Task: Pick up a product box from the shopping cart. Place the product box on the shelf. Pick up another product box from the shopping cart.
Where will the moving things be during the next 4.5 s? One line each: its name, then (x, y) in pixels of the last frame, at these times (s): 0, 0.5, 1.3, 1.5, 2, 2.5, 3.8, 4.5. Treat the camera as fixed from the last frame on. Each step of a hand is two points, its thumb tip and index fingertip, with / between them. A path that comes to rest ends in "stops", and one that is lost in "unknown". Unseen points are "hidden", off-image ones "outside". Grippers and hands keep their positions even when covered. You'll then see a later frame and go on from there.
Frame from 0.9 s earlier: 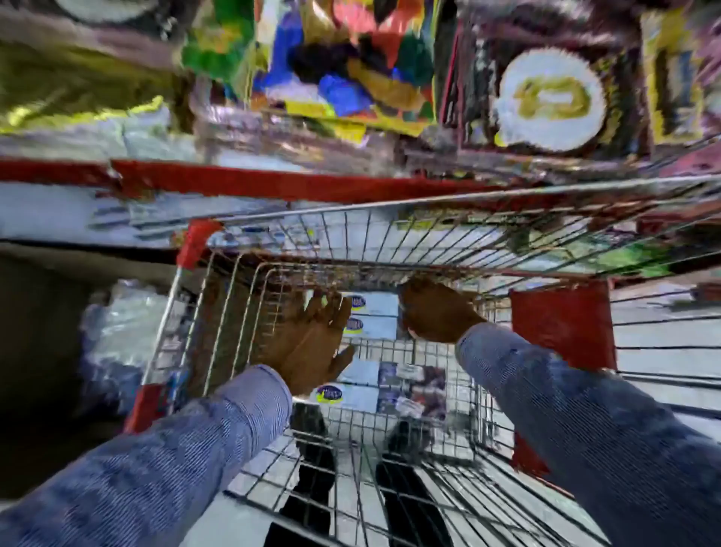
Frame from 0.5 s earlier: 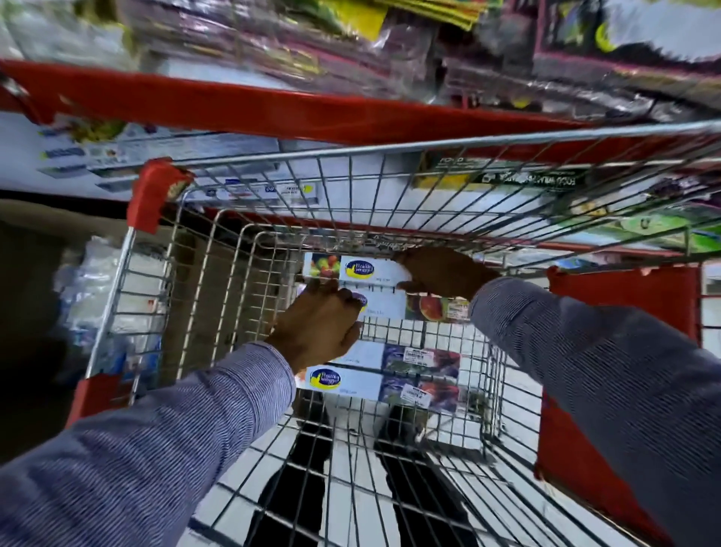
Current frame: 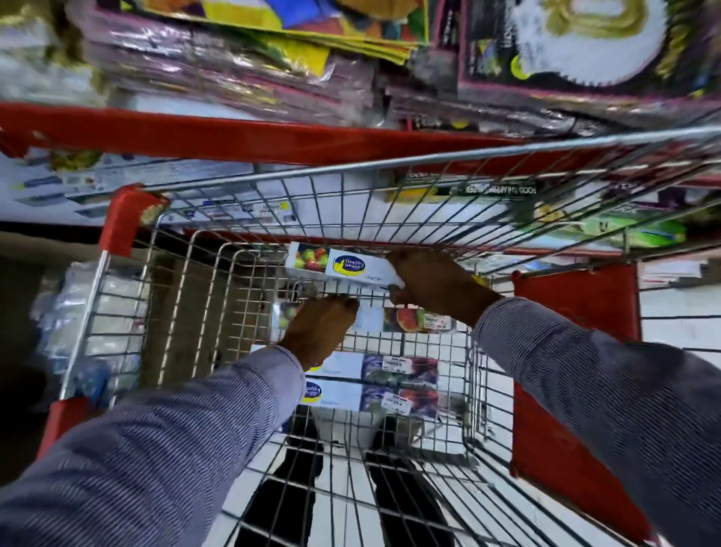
light blue food wrap box with fruit pictures: (380, 270) (427, 71) hidden hidden hidden hidden hidden hidden
light blue food wrap box with fruit pictures: (364, 318) (397, 383) hidden hidden hidden hidden hidden hidden
left hand: (329, 318)/(343, 306) (287, 433)/(338, 224) unknown
right hand: (390, 289)/(391, 254) (503, 103)/(485, 52) unknown

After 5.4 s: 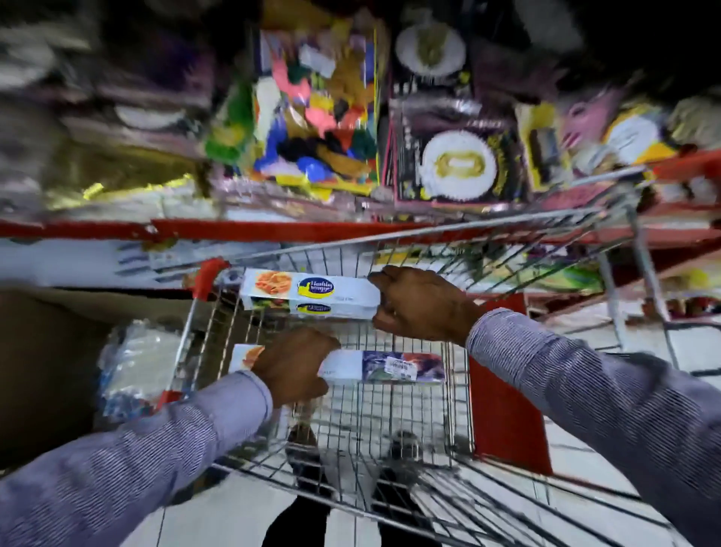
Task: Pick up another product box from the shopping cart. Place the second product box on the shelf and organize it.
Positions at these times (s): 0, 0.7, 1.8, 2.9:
light blue food wrap box with purple end: (351, 297) hidden outside outside
left hand: (324, 388)/(335, 352) outside outside outside
right hand: (372, 310)/(371, 281) outside unknown

